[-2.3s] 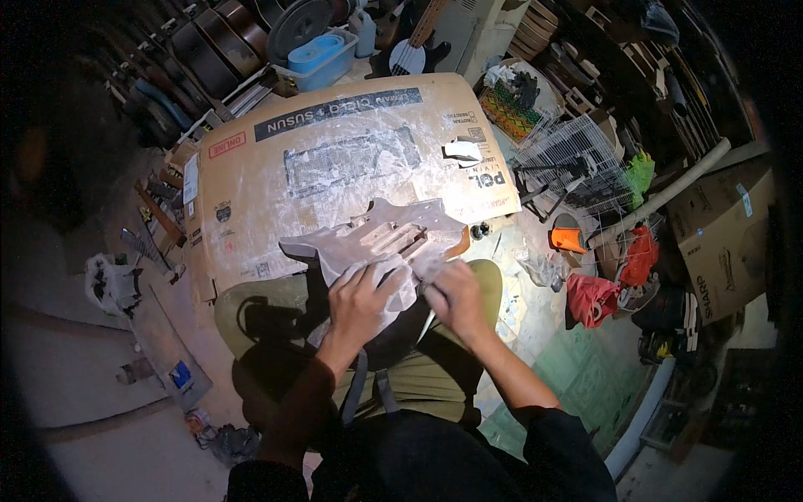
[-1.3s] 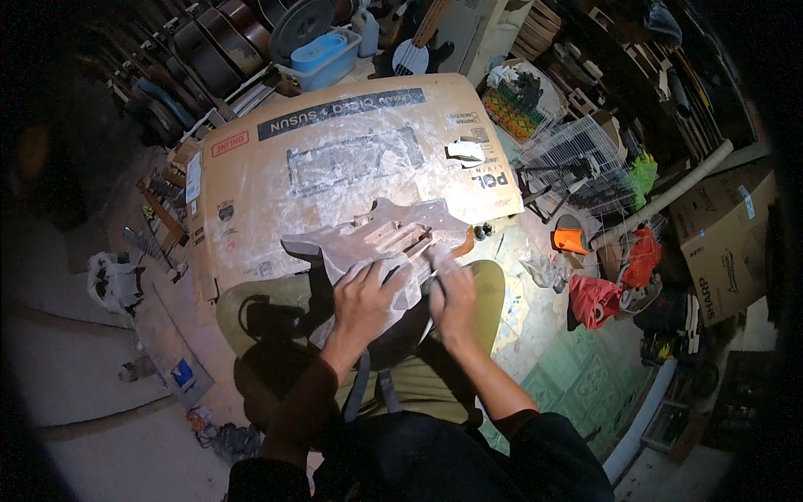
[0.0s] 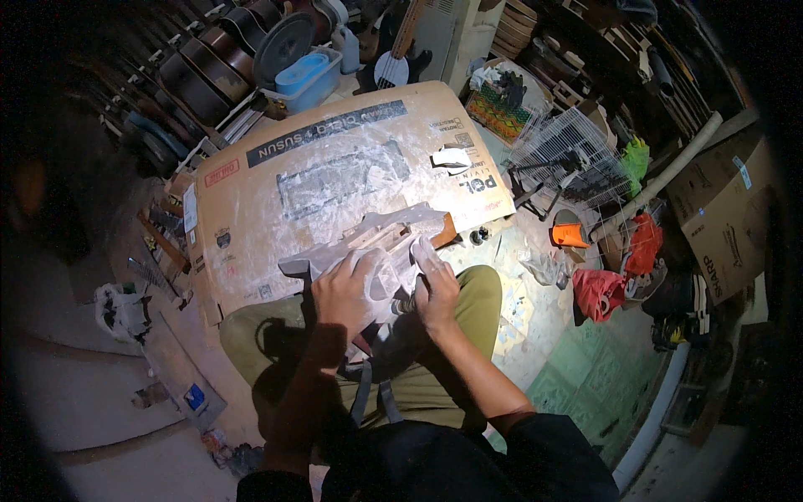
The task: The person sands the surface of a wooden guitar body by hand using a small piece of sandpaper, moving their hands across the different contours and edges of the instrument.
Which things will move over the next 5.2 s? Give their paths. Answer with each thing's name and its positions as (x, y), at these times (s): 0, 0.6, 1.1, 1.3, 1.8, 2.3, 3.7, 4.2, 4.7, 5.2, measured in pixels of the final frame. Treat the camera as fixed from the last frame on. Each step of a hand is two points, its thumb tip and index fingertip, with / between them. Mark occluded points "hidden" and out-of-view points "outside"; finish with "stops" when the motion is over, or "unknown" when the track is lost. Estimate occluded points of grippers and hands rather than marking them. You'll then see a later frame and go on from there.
small piece of sandpaper: (420, 248) (392, 256) (395, 252) (399, 250) (409, 249) (415, 251) (402, 268) (401, 267) (400, 263) (395, 256)
left hand: (360, 282)/(370, 252) (370, 271)/(357, 243) (363, 265)/(352, 239) (375, 273)/(363, 245) (374, 292)/(370, 262) (367, 294)/(374, 263) (359, 287)/(368, 256) (365, 295)/(371, 260) (364, 278)/(367, 247) (372, 274)/(362, 240)
right hand: (419, 277)/(418, 251) (399, 286)/(391, 258) (397, 278)/(387, 247) (403, 281)/(392, 252) (421, 279)/(405, 252) (431, 286)/(415, 270) (414, 306)/(394, 278) (419, 298)/(399, 276) (413, 302)/(388, 269) (404, 297)/(390, 262)

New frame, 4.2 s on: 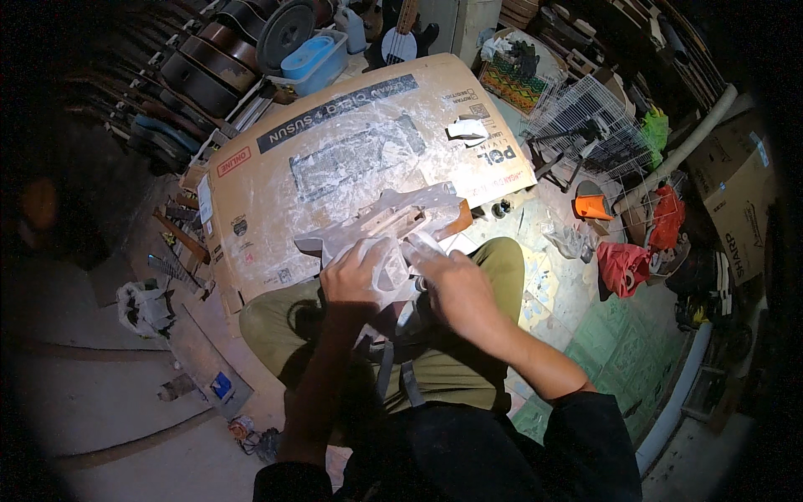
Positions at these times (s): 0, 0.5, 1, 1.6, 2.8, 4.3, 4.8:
wooden guitar body: (381, 230) (379, 227) (380, 221) (384, 217) (393, 235) (392, 258) (391, 257)
small piece of sandpaper: (419, 245) (417, 240) (412, 234) (426, 204) (406, 265) (458, 268) (461, 256)
left hand: (384, 275)/(387, 238) (381, 258)/(383, 226) (389, 253)/(377, 219) (390, 233)/(369, 198) (389, 276)/(374, 260) (407, 309)/(404, 290) (407, 318)/(415, 292)
right hand: (439, 276)/(417, 254) (433, 280)/(405, 247) (424, 276)/(407, 239) (425, 253)/(413, 211) (426, 313)/(409, 263) (461, 308)/(447, 283) (460, 291)/(451, 271)

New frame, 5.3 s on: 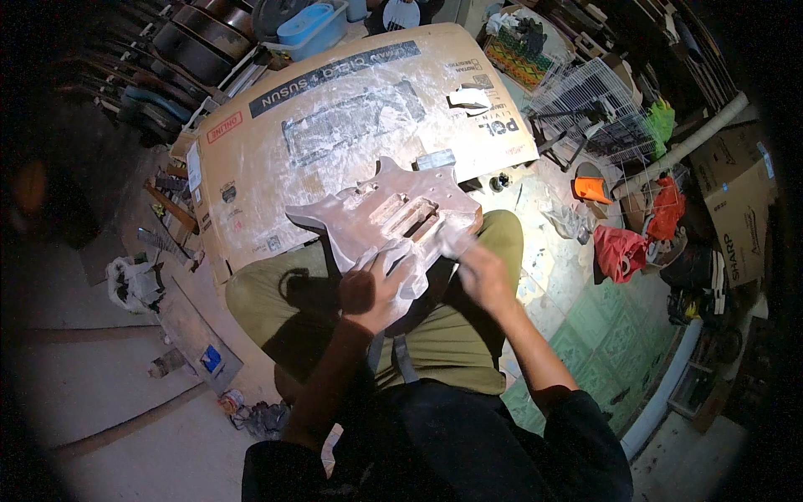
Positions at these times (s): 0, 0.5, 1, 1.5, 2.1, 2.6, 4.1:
wooden guitar body: (386, 225) (387, 223) (386, 223) (389, 221) (385, 220) (386, 220) (385, 195)
small piece of sandpaper: (454, 240) (441, 248) (434, 249) (449, 230) (429, 244) (427, 248) (416, 212)
left hand: (401, 293)/(412, 258) (401, 286)/(410, 254) (398, 279)/(407, 249) (396, 282)/(406, 251) (396, 283)/(404, 253) (394, 278)/(401, 250) (386, 224)/(373, 191)
right hand: (462, 268)/(446, 243) (455, 273)/(440, 246) (447, 284)/(426, 258) (463, 257)/(444, 234) (443, 265)/(422, 251) (448, 264)/(424, 248) (430, 238)/(413, 204)

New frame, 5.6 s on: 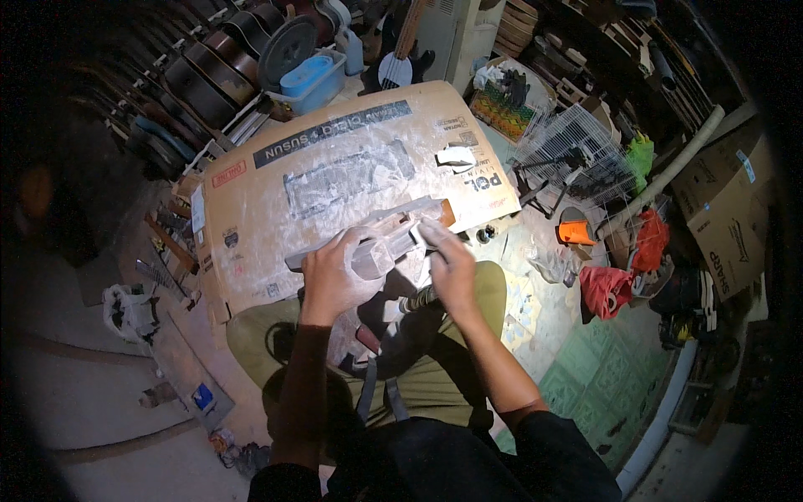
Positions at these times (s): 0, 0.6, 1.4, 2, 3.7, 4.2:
wooden guitar body: (374, 245) (373, 232) (363, 235) (362, 233) (367, 249) (367, 249)
small piece of sandpaper: (425, 232) (429, 239) (404, 233) (414, 230) (419, 253) (437, 247)
left hand: (380, 268)/(367, 237) (392, 236)/(399, 212) (394, 231)/(388, 221) (391, 235)/(390, 221) (378, 259)/(382, 232) (383, 258)/(382, 228)
right hand: (436, 255)/(427, 224) (445, 262)/(431, 240) (399, 237)/(394, 226) (406, 233)/(406, 227) (414, 249)/(419, 248) (417, 247)/(423, 246)

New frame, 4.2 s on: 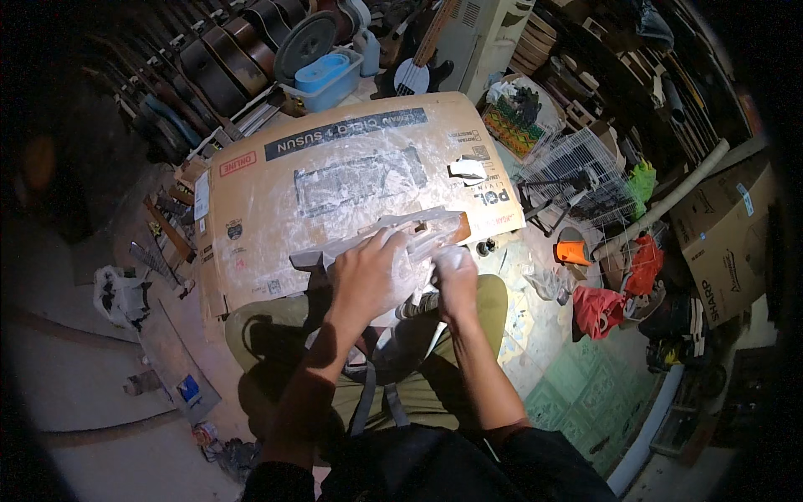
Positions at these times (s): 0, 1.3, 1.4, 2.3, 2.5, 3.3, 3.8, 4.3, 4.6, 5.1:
small piece of sandpaper: (448, 257) (429, 265) (444, 258) (432, 263) (447, 256) (430, 264) (427, 266) (428, 266) (443, 258) (450, 254)

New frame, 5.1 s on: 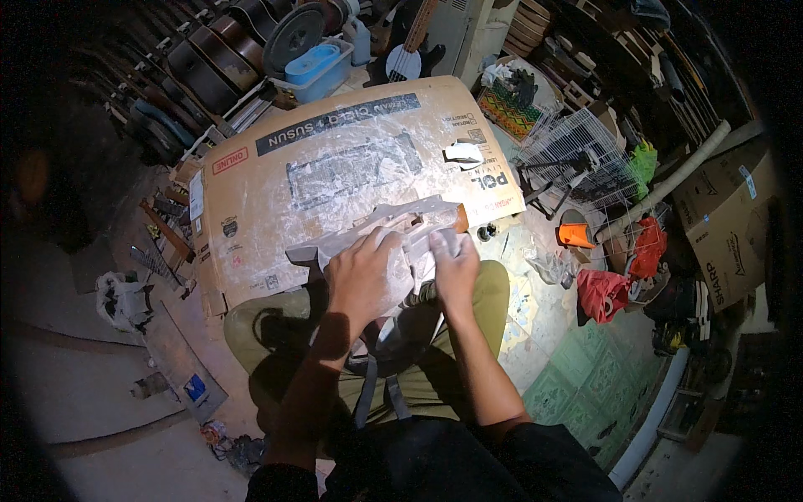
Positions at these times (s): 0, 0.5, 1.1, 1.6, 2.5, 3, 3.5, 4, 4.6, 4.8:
small piece of sandpaper: (445, 241) (446, 245) (454, 248) (430, 252) (426, 261) (423, 261) (426, 261) (429, 257) (440, 249) (447, 244)
right hand: (423, 238)/(433, 245) (425, 245)/(435, 250) (441, 244)/(443, 244) (424, 246)/(433, 247) (416, 252)/(429, 251) (415, 254)/(426, 259) (421, 253)/(433, 256) (419, 250)/(433, 254) (420, 252)/(433, 259) (425, 247)/(438, 251)

